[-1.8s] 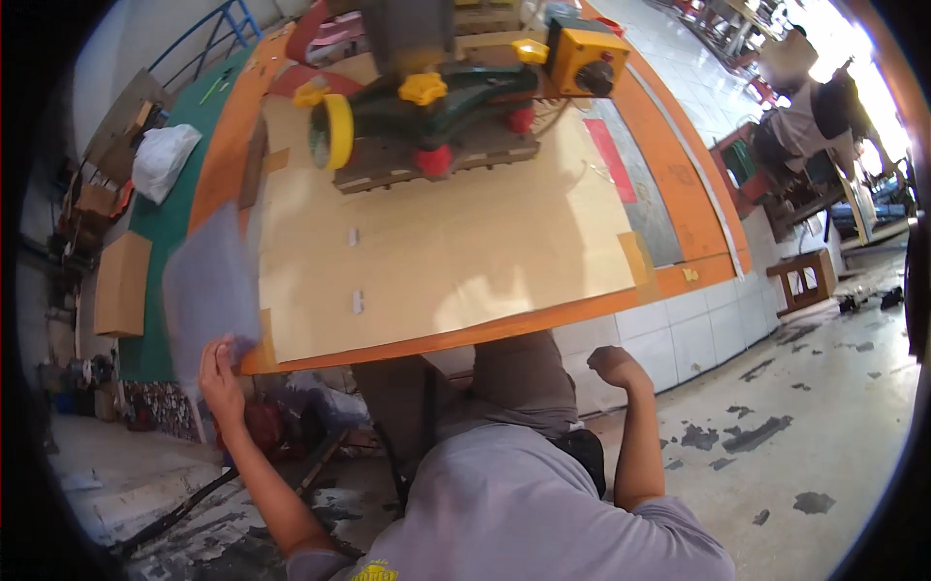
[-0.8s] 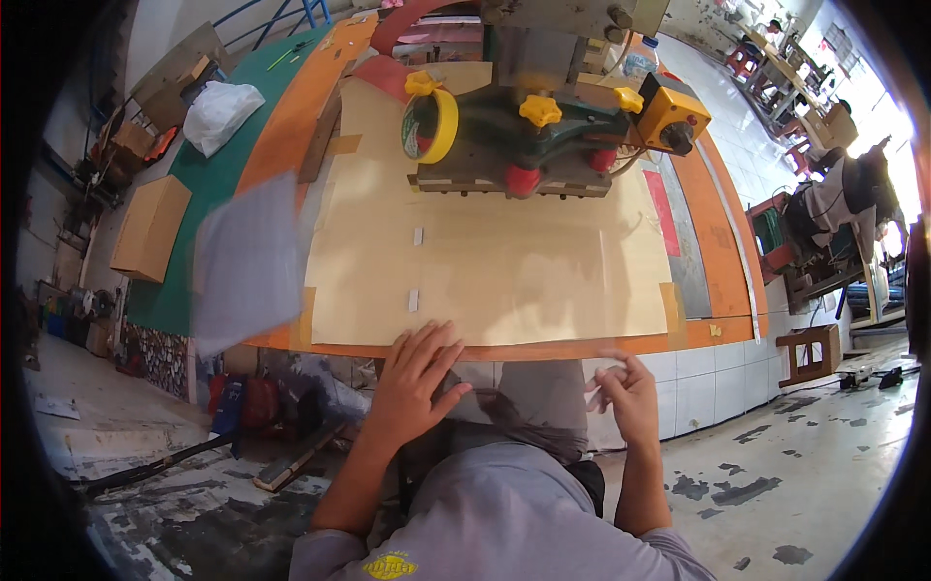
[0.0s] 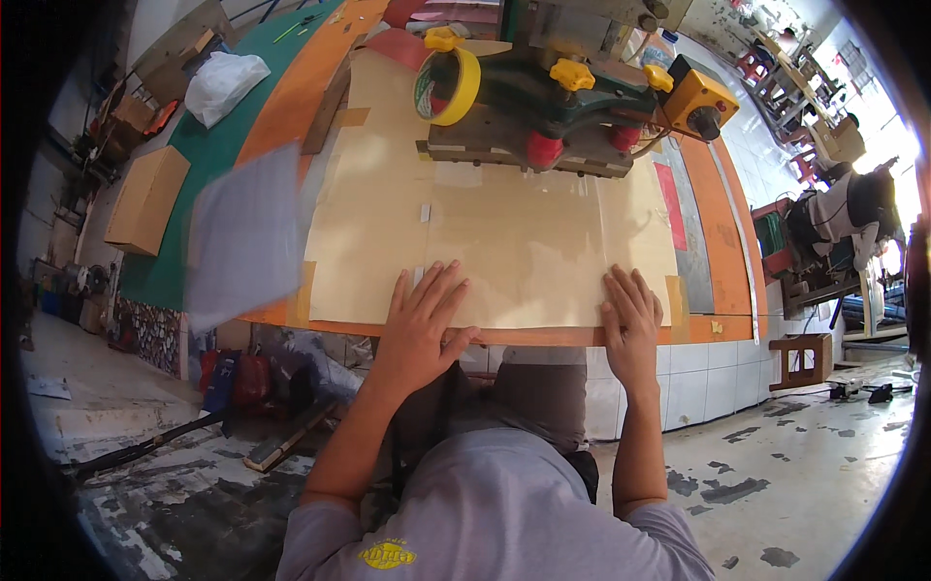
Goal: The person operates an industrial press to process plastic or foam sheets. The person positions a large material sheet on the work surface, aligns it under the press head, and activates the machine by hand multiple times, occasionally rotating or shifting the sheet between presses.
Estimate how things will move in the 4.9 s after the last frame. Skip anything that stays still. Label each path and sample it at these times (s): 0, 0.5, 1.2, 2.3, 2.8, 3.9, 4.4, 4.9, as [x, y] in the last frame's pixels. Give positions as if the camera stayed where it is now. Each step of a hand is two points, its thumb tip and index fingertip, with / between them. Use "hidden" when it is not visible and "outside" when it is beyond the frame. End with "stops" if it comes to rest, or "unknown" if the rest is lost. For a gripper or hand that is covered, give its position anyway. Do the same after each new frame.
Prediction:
left hand: [472, 326]/[465, 280] [471, 327]/[463, 278] [472, 327]/[461, 279] [395, 334]/[371, 303] [393, 337]/[371, 306] [432, 180]/[431, 163] [468, 227]/[462, 189] [480, 242]/[469, 196]
right hand: [608, 301]/[608, 275] [607, 297]/[607, 269] [608, 297]/[607, 269] [613, 344]/[630, 315] [633, 343]/[637, 314] [593, 201]/[599, 178] [560, 230]/[571, 189] unknown

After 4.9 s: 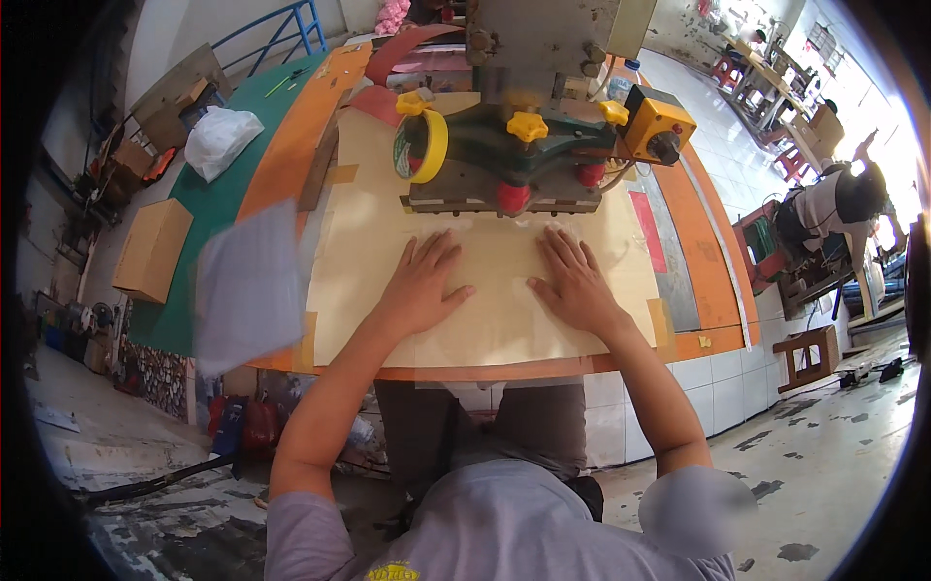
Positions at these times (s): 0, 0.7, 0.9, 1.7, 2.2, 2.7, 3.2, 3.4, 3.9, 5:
clear plastic sheet: [503, 295] [504, 289] [502, 290] [504, 294] [504, 294] [504, 294] [504, 294] [504, 294] [503, 295] [723, 376]
left hand: [468, 286]/[456, 243] [466, 275]/[453, 234] [456, 286]/[446, 243] [398, 358]/[384, 323] [385, 373]/[365, 342] [388, 375]/[367, 343] [387, 376]/[367, 344] [387, 376]/[366, 345] [389, 376]/[367, 344] [373, 372]/[352, 335]

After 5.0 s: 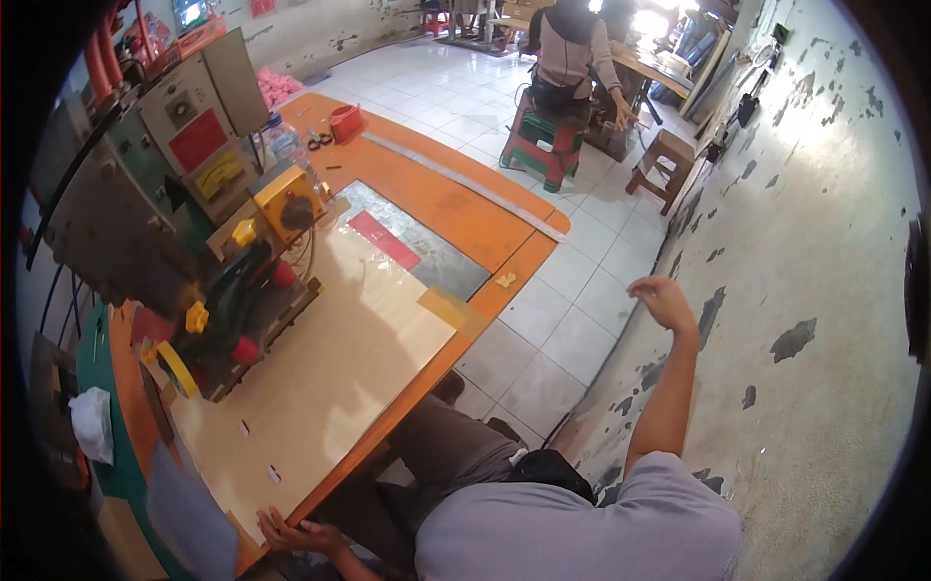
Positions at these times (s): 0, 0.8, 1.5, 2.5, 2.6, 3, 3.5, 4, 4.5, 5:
clear plastic sheet: [567, 276] [515, 370] hidden hidden hidden hidden hidden hidden hidden hidden
clear plastic sheet: hidden hidden [188, 524] [375, 465] [372, 439] [340, 393] [333, 397] stops
left hand: [300, 520]/[267, 506] [294, 525]/[263, 512] [224, 547]/[213, 541] [385, 505]/[351, 483] [379, 501]/[337, 476] [355, 461]/[312, 435] [337, 470]/[295, 443] [315, 486]/[288, 459] [317, 483]/[287, 459] [323, 517]/[289, 510]
right hand: [639, 288]/[630, 284] [559, 393]/[554, 385] [508, 393]/[510, 385] [398, 448]/[386, 442] [430, 426]/[418, 413] [413, 371]/[394, 342] [398, 372]/[381, 348] unknown

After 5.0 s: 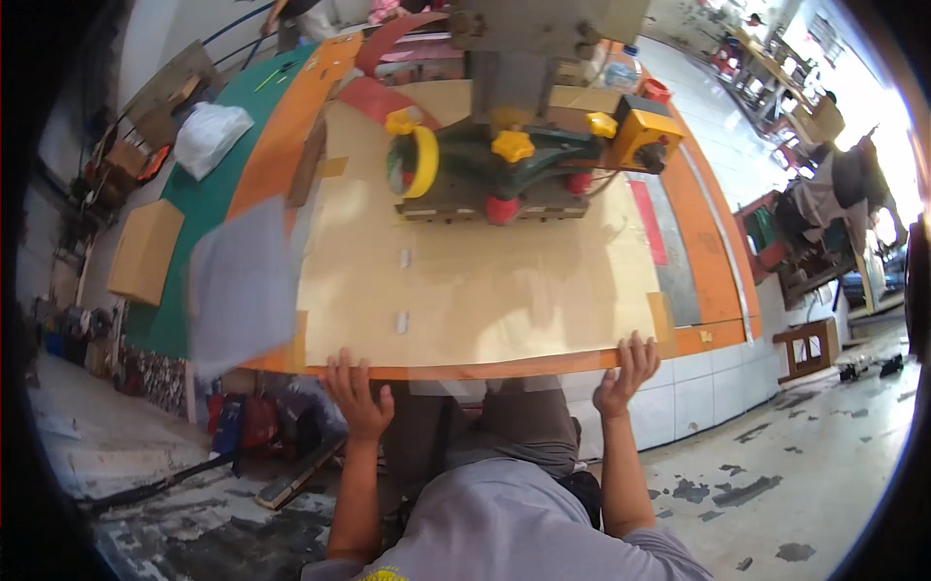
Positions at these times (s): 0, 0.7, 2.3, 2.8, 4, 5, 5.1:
yellow tape roll: [412, 161] [412, 161] [412, 161] [412, 161] [394, 92] [384, 14] [374, 12]
left hand: [386, 381]/[362, 352] [391, 375]/[360, 354] [422, 216]/[415, 206] [430, 252]/[432, 223] [397, 143]/[384, 108] [379, 16]/[368, 19] [369, 14]/[356, 15]
right hand: [611, 365]/[622, 335] [611, 366]/[623, 336] [573, 236]/[569, 223] [579, 246]/[572, 232] [577, 295]/[578, 270] [581, 303]/[583, 280] [579, 303]/[580, 280]

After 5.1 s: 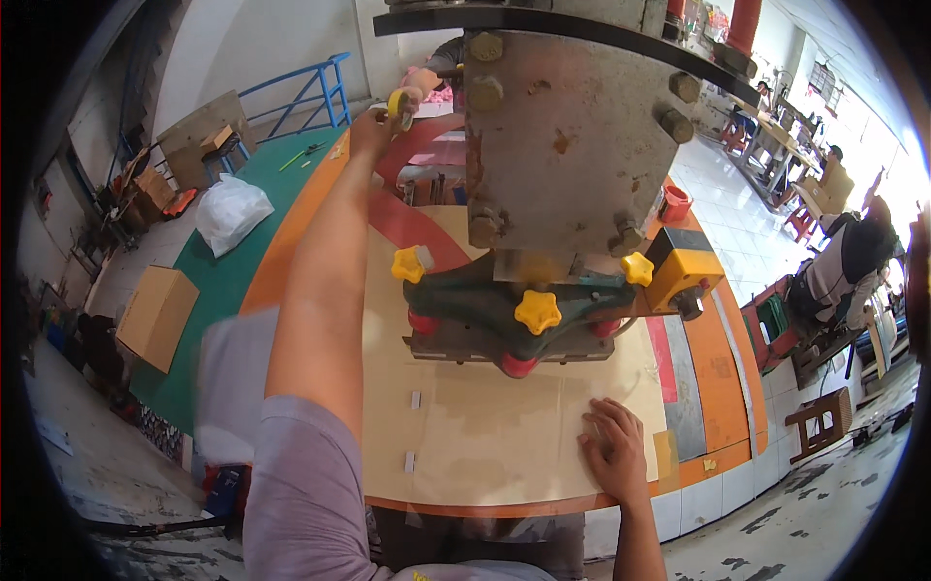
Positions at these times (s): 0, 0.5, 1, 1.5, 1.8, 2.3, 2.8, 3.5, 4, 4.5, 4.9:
clear plastic sheet: [506, 447] [505, 445] [507, 447] [503, 459] [504, 423] [500, 421] [498, 425] [506, 429] stops
left hand: [395, 111]/[382, 110] [383, 370]/[382, 356] [500, 420]/[494, 365] [491, 449]/[477, 398] [488, 420]/[472, 374] [481, 415]/[466, 369] [449, 434]/[439, 387] [365, 486]/[339, 453] [369, 486]/[344, 455] stops
right hand: [585, 436]/[588, 414] [576, 435]/[582, 401] [537, 412]/[556, 366] [542, 434]/[563, 389] [540, 406]/[556, 361] [534, 402]/[553, 355] [556, 424]/[571, 382] [617, 459]/[616, 443] [618, 460]/[617, 450] [541, 500]/[557, 465] [548, 490]/[548, 465]

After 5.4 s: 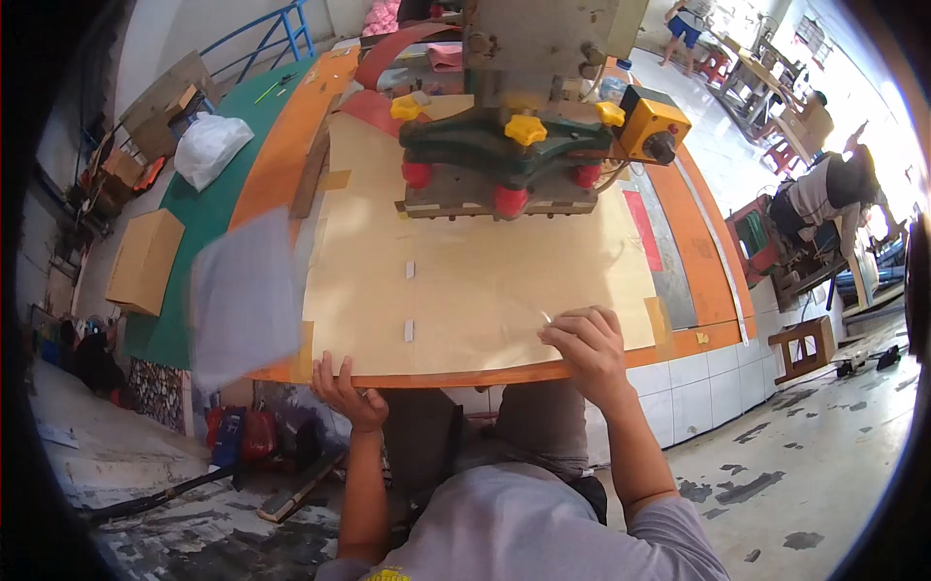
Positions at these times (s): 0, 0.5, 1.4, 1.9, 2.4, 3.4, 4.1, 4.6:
clear plastic sheet: [502, 302] [709, 366] hidden hidden hidden hidden hidden hidden
clear plastic sheet: hidden hidden [243, 289] [263, 276] [521, 336] [500, 315] [497, 320] [498, 322]
left hand: [371, 384]/[343, 355] [290, 346]/[275, 325] [256, 335]/[249, 320] [301, 356]/[297, 336] [484, 414]/[469, 367] [463, 375]/[445, 329] [447, 378]/[430, 335] [380, 386]/[351, 359]
right hand: [555, 339]/[550, 330] [754, 401]/[756, 397] [577, 448]/[578, 445] [565, 411]/[558, 415] [596, 380]/[595, 360] [584, 323]/[587, 300] [589, 330]/[589, 307] [604, 370]/[601, 336]

